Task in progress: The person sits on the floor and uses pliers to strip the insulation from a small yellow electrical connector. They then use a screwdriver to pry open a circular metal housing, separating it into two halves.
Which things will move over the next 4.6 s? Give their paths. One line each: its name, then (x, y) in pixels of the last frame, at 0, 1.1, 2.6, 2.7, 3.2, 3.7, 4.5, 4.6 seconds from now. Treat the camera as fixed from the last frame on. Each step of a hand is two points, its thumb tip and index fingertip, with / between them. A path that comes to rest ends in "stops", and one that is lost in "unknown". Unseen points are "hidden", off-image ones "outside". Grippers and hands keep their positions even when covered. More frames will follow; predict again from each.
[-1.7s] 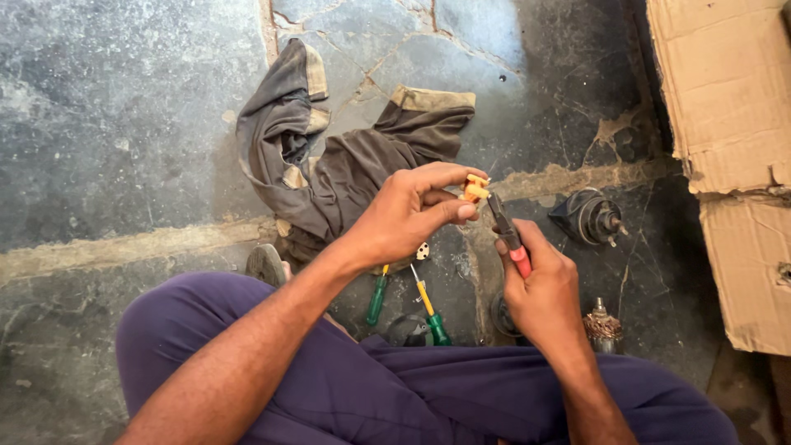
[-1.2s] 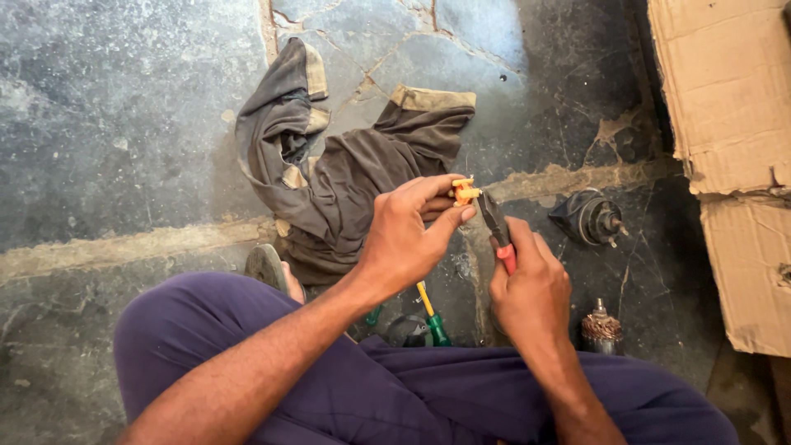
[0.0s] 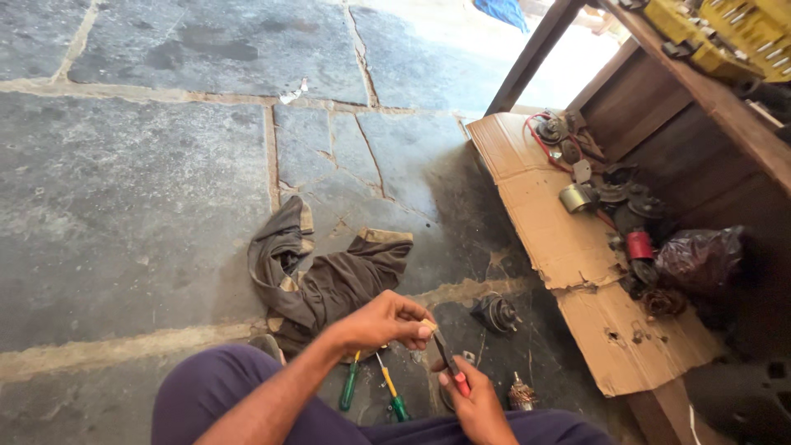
small yellow connector: (428, 325) (418, 324) (417, 300) (418, 302) (419, 300) (422, 305) (411, 290) (410, 287)
pliers with two red handles: (451, 367) (448, 357) (441, 333) (443, 327) (442, 339) (447, 347) (436, 334) (436, 333)
left hand: (428, 330)/(432, 331) (408, 315)/(421, 315) (416, 309)/(418, 299) (418, 311)/(416, 297) (419, 310)/(423, 296) (421, 312)/(428, 298) (407, 284)/(418, 288) (403, 281)/(416, 286)
right hand: (442, 377)/(438, 367) (436, 367)/(428, 354) (446, 344)/(443, 322) (454, 341)/(450, 315) (433, 347)/(428, 337) (438, 356)/(430, 347) (437, 346)/(425, 338) (439, 345)/(428, 332)

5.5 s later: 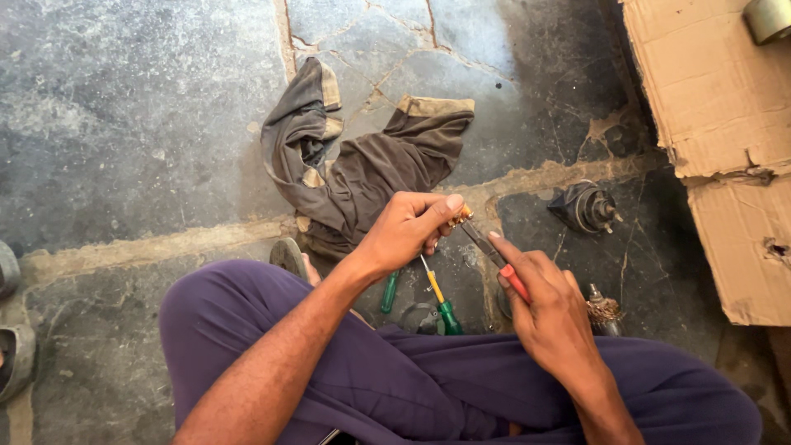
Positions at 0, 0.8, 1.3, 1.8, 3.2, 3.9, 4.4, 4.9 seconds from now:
small yellow connector: (461, 214) (465, 212) (463, 208) (461, 212) (468, 210) (473, 207) (470, 205) (466, 197)
left hand: (455, 201)/(465, 222) (471, 227)/(472, 198) (457, 202)/(475, 207) (453, 197)/(473, 214) (477, 226)/(470, 192) (457, 204)/(486, 192) (454, 199)/(480, 185) (457, 204)/(473, 179)
right hand: (506, 280)/(495, 234) (496, 279)/(500, 253) (495, 281)/(496, 252) (495, 282)/(496, 253) (496, 278)/(497, 250) (493, 286)/(473, 270) (508, 288)/(476, 280) (497, 270)/(494, 243)

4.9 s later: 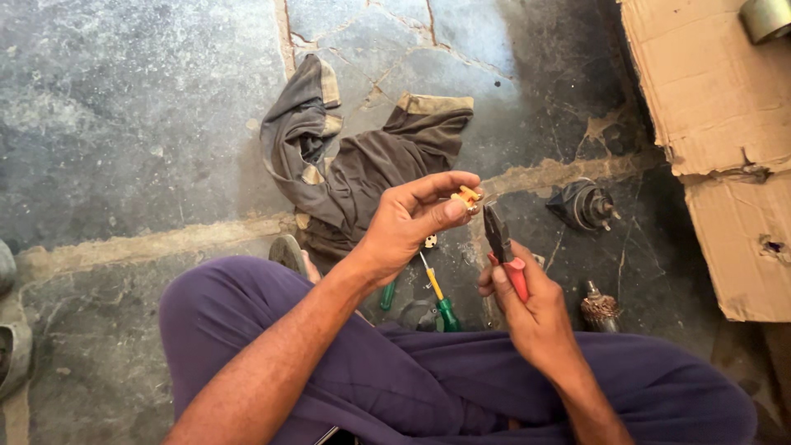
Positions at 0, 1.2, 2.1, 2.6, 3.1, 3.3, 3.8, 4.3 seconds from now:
small yellow connector: (467, 199) (472, 205) (467, 193) (466, 201) (461, 232) (455, 234) (444, 235) (446, 235)
pliers with two red handles: (504, 256) (494, 267) (501, 259) (502, 254) (505, 234) (503, 238) (459, 249) (462, 245)
left hand: (459, 206)/(474, 181) (465, 221)/(478, 195) (465, 213)/(472, 170) (466, 221)/(467, 186) (461, 239)/(461, 219) (457, 242)/(455, 223) (444, 242)/(436, 183) (443, 241)/(433, 181)
right hand: (497, 272)/(494, 246) (489, 282)/(471, 255) (495, 271)/(481, 248) (495, 268)/(491, 243) (481, 256)/(509, 219) (484, 260)/(513, 216) (463, 272)/(473, 217) (462, 268)/(474, 212)

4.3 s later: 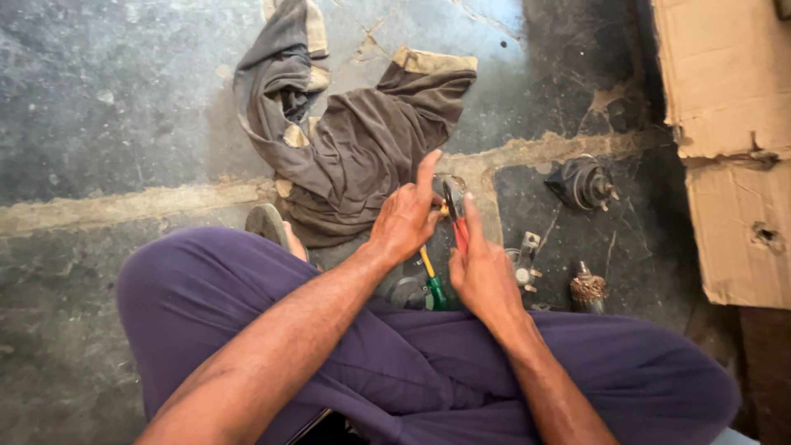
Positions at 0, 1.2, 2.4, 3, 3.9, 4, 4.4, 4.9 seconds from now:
pliers with two red handles: (457, 220) (457, 224) (539, 204) stops
slim green and yellow screwdriver: (377, 270) (377, 270) (377, 270) (390, 263) (546, 236) (553, 234) (527, 288) (505, 280)
circular metal housing with bracket: (522, 268) (522, 268) (522, 268) (522, 268) (498, 302) (492, 289) (482, 282) (474, 286)
left hand: (436, 214)/(432, 147) (445, 217)/(441, 199) (422, 162)/(421, 153) (392, 237)/(382, 203) (448, 292)/(464, 239) (446, 292)/(454, 243) (465, 289)/(452, 241) (457, 303)/(431, 264)
right hand: (455, 245)/(475, 185) (462, 246)/(475, 188) (416, 293)/(437, 270) (412, 290)/(432, 261) (516, 241)/(514, 240) (522, 244)/(529, 237) (518, 286)/(521, 267) (501, 290)/(501, 272)

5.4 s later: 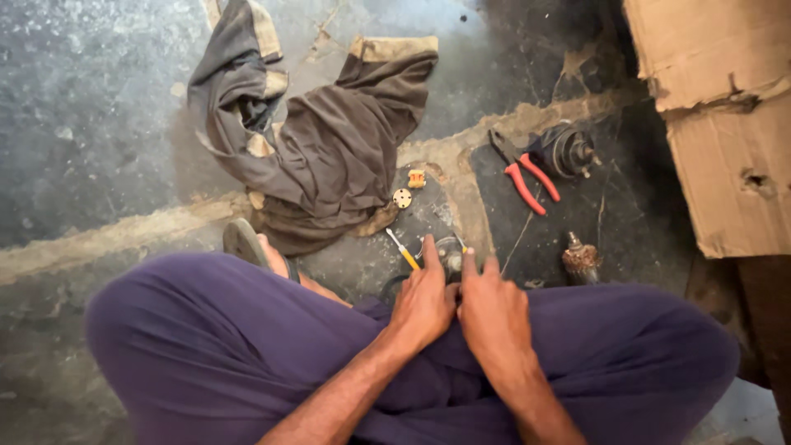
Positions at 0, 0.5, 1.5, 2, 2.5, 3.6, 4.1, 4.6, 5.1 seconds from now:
slim green and yellow screwdriver: (467, 252) (475, 238) hidden hidden hidden (521, 299) (492, 292) (494, 291) (582, 296)
circular metal housing with bracket: (447, 258) (455, 247) hidden hidden hidden (456, 293) (454, 300) (455, 292) (462, 295)
left hand: (458, 287)/(422, 234) (453, 278)/(431, 214) (440, 303)/(435, 225) unknown
right hand: (475, 282)/(474, 251) (473, 257)/(485, 242) (531, 275)/(545, 240) unknown

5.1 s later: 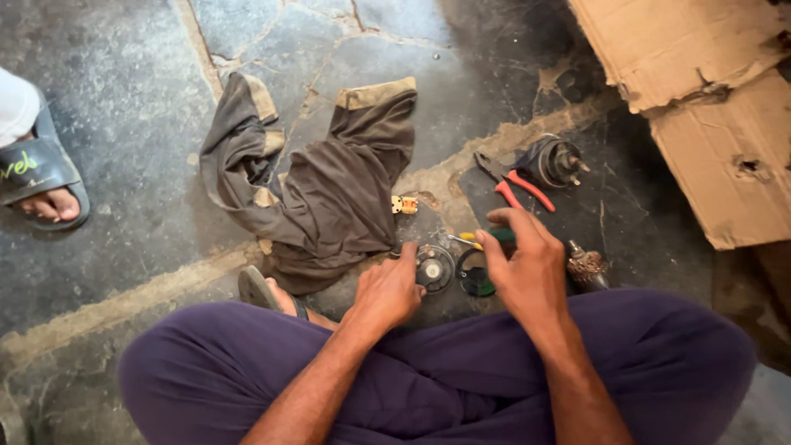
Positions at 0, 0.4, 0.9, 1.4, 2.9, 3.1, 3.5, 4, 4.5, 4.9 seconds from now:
slim green and yellow screwdriver: (484, 236) (473, 241) hidden hidden (453, 240) (453, 242) (453, 251) (457, 245) (453, 244) (461, 258)
circular metal housing with bracket: (431, 268) (431, 268) (422, 278) (434, 268) (446, 263) (444, 260) (441, 257) (446, 259) (445, 258) (448, 265)
left hand: (421, 289)/(410, 254) (419, 288)/(416, 243) (422, 285)/(424, 246) (420, 278)/(425, 246) (448, 288)/(424, 237) (446, 284)/(419, 233) (445, 279)/(417, 233) (444, 280)/(415, 251) stops
right hand: (481, 231)/(494, 213) (463, 232)/(480, 219) (436, 269)/(436, 258) (427, 285)/(425, 281) (460, 245)/(468, 237) (459, 247)/(465, 244) (455, 273)/(458, 250) (463, 256)/(461, 247) (463, 267)/(466, 261) (465, 291)/(467, 264)

